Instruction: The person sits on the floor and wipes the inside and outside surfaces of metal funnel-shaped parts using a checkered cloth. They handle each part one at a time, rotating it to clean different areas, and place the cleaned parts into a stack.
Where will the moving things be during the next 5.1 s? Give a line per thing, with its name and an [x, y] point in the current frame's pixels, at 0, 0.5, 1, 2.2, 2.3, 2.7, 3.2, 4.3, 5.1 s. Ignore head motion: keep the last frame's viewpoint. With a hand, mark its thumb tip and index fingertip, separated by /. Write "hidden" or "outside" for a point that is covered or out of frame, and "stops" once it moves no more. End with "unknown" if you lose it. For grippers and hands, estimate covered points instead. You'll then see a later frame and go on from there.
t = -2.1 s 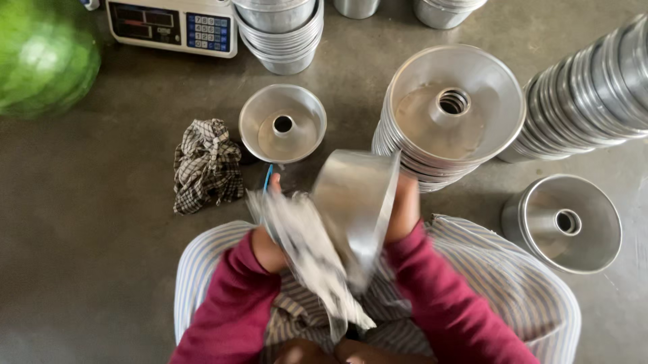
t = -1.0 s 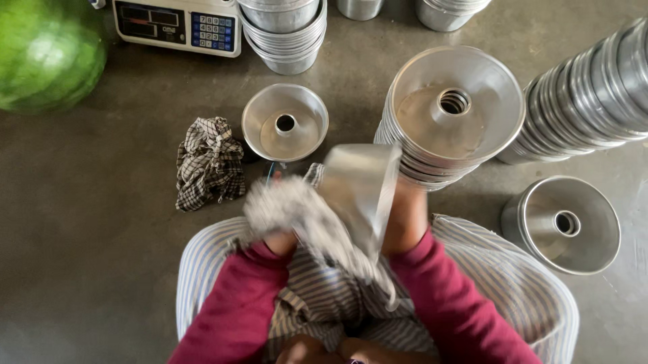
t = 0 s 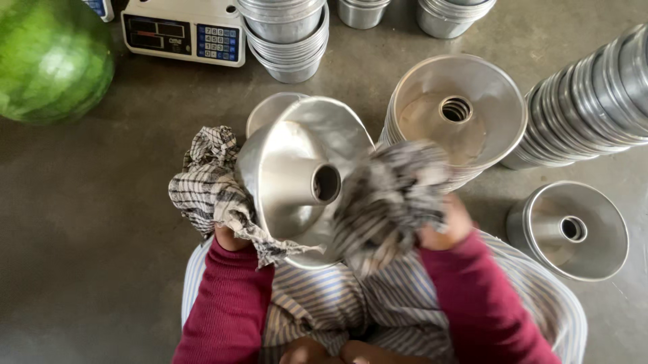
aluminium tube pan with dented rim: [306, 180] [321, 179] [392, 219] [593, 215] stops
aluminium tube pan: [457, 111] [457, 111] [457, 111] [457, 111] [457, 111] [449, 91] [453, 99] [443, 102] [498, 59]
cream checkered cloth: [215, 202] [266, 230] [304, 208] [362, 121] [365, 124] [372, 117] [358, 119] [357, 161] [371, 149]
grey checkered cloth: [390, 204] [352, 253] [404, 283] [493, 164] [491, 160] [494, 156] [498, 160] [486, 164] [518, 161]
left hand: [231, 176]/[266, 171] [265, 183]/[298, 180] [325, 194]/[362, 205] [376, 117]/[374, 107] [378, 122]/[380, 109] [380, 121]/[372, 105] [371, 118]/[371, 99] [380, 110]/[366, 105] [392, 106]/[387, 68]
right hand: [418, 188]/[400, 168] [347, 244]/[333, 220] [408, 308]/[396, 285] [493, 129]/[513, 115] [488, 130]/[511, 119] [499, 127]/[520, 114] [505, 128]/[522, 116] [494, 132]/[518, 113] [549, 120]/[576, 118]

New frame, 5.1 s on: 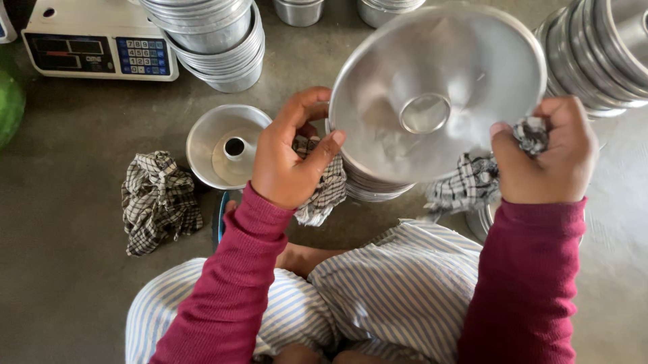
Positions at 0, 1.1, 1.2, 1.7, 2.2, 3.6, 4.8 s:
aluminium tube pan: [435, 96] [439, 93] [440, 93] [398, 107] [360, 122] [300, 158] [335, 235]
cream checkered cloth: [322, 184] [303, 174] [307, 172] [303, 164] [283, 202] [247, 213] [298, 268]
grey checkered cloth: [476, 177] [471, 179] [465, 188] [426, 241] [397, 263] [501, 202] hidden
left hand: [339, 135]/[327, 95] [290, 149]/[293, 152] [290, 149]/[291, 146] [300, 188]/[278, 120] [269, 183]/[276, 141] [229, 199]/[251, 181] [305, 299]/[278, 227]
right hand: [501, 134]/[527, 131] [512, 149]/[522, 152] [510, 146]/[522, 154] [450, 165]/[444, 142] [413, 185]/[404, 169] [358, 201]/[357, 165] [304, 223]/[297, 192]

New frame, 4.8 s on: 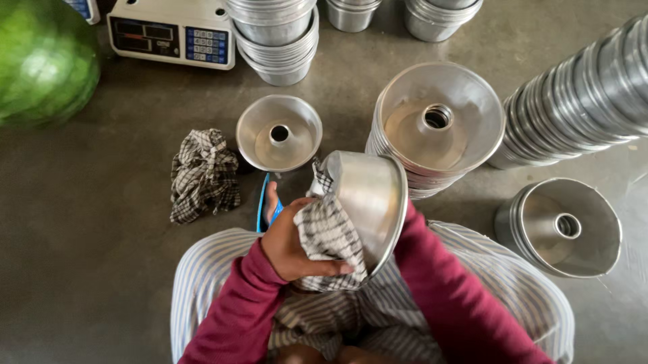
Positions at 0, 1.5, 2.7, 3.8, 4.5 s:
aluminium tube pan: [364, 210] [329, 208] [350, 199] [305, 189] [323, 194]
cream checkered cloth: [328, 238] [309, 244] [319, 247] [263, 227] [282, 226]
grey checkered cloth: hidden hidden hidden [368, 189] [404, 200]
left hand: [332, 266]/[312, 198] [311, 261]/[305, 203] [331, 255]/[316, 193] [269, 235]/[275, 184] [282, 236]/[288, 186]
right hand: [336, 197]/[332, 167] [315, 209]/[310, 191] [324, 206]/[319, 180] [367, 171]/[356, 161] [363, 227]/[358, 207]

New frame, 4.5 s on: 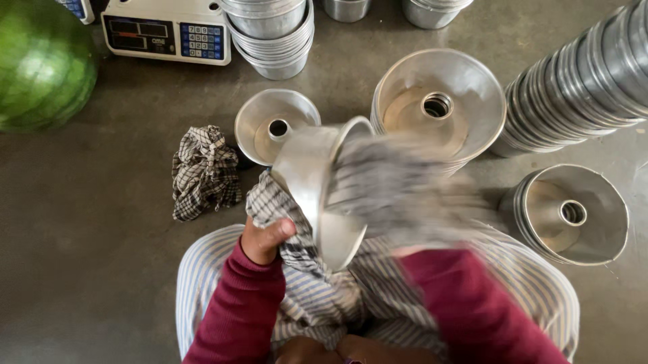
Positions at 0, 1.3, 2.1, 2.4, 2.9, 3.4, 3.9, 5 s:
aluminium tube pan: [324, 188] [586, 205] stops
aluminium tube pan: [438, 106] [438, 106] [434, 89] [454, 68] [448, 83] [455, 97] [485, 74] [420, 89]
cream checkered cloth: [283, 220] [339, 173] [370, 139] [373, 145] [358, 167] [292, 132] [292, 130] [303, 141]
grey checkered cloth: [405, 192] outside [489, 156] [492, 159] [501, 154] [499, 162] [470, 190] [406, 209]
left hand: [283, 230]/[289, 180] [323, 127]/[330, 111] [382, 106]/[369, 88] [387, 111]/[378, 68] [376, 133]/[358, 109] [229, 120]/[257, 92] [291, 152]/[280, 113] [285, 170]/[283, 148]
right hand: [364, 220]/[359, 200] outside [482, 116]/[502, 107] [496, 114]/[506, 102] [505, 133]/[520, 131] [515, 137]/[525, 136] [505, 141]/[516, 121] [444, 164]/[444, 158]

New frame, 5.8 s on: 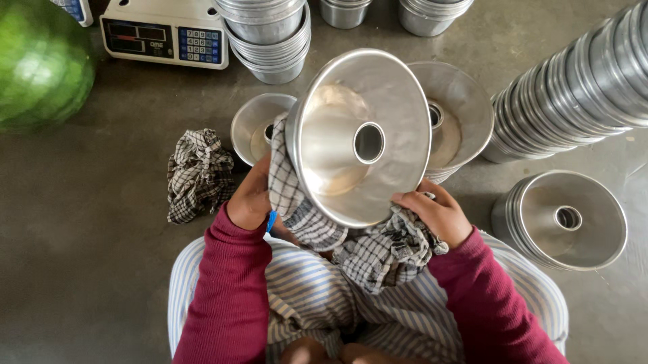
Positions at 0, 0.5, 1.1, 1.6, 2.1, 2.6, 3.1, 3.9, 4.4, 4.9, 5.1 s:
aluminium tube pan: [360, 139] [355, 141] [340, 166] [318, 155] [322, 172] [324, 182] [338, 187] [321, 184] [324, 193] [333, 198] [310, 179]
cream checkered cloth: [299, 197] [284, 201] [285, 225] [277, 212] [283, 214] [273, 241] [301, 255] [278, 232] [266, 242] [307, 274] [294, 263]
grey checkered cloth: [387, 251] [377, 256] [365, 271] [443, 222] [342, 162] hidden hidden [337, 167] [337, 168] [350, 200] [354, 209]
left hand: [287, 192]/[291, 132] [268, 185]/[289, 136] [268, 185]/[286, 147] [259, 172]/[281, 134] [284, 194]/[297, 157] [290, 216]/[304, 185] [310, 226]/[313, 202] [301, 210]/[294, 195] [303, 214]/[301, 188] [309, 250]/[319, 191] [272, 232]/[293, 175]
right hand: [406, 197]/[399, 193] [398, 200]/[388, 194] [372, 213]/[365, 219] [501, 160]/[454, 156] [316, 219]/[305, 198] [302, 217]/[299, 201] [319, 189]/[309, 171] [311, 213]/[301, 188] [309, 224]/[297, 203] [324, 202]/[316, 182] [364, 191]/[357, 179]

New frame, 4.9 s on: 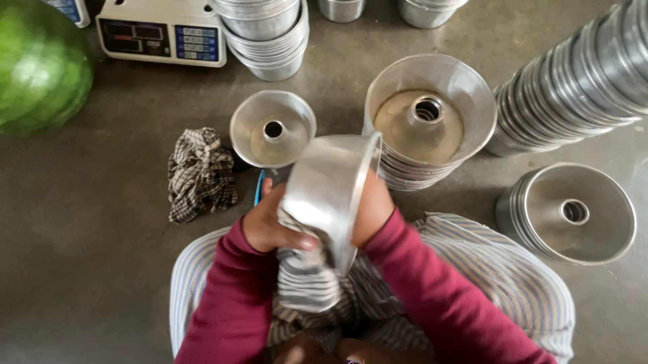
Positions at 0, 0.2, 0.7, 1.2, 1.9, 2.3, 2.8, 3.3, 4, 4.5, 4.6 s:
aluminium tube pan: [332, 194] [310, 175] [296, 176] [308, 181] [322, 154] [301, 161] [304, 162] [304, 158] [464, 175] [601, 211] [589, 214]
cream checkered cloth: [307, 271] [294, 260] [268, 248] [267, 241] [291, 215] [281, 215] [267, 220] [274, 222] [348, 228] [393, 225] [361, 210]
grey checkered cloth: [351, 196] [355, 205] [340, 178] [336, 204] [373, 179] [338, 222] [329, 220] [331, 216] [525, 275] [574, 217] [603, 217]
left hand: [309, 246]/[319, 188] [271, 229]/[292, 172] [248, 212]/[274, 165] [259, 191]/[278, 173] [298, 205]/[293, 163] [282, 196]/[283, 159] [245, 168]/[273, 163] [278, 183]/[291, 150] [393, 199]/[409, 193] [375, 199]/[387, 196] [338, 170]/[340, 166]
right hand: [323, 198]/[315, 178] [364, 187]/[357, 175] [307, 246]/[285, 206] [330, 251]/[292, 221] [325, 215]/[313, 191] [320, 233]/[307, 200] [327, 247]/[314, 208] [330, 244]/[312, 212] [446, 259]/[471, 216] [545, 221]/[579, 209] [568, 202]/[602, 197]

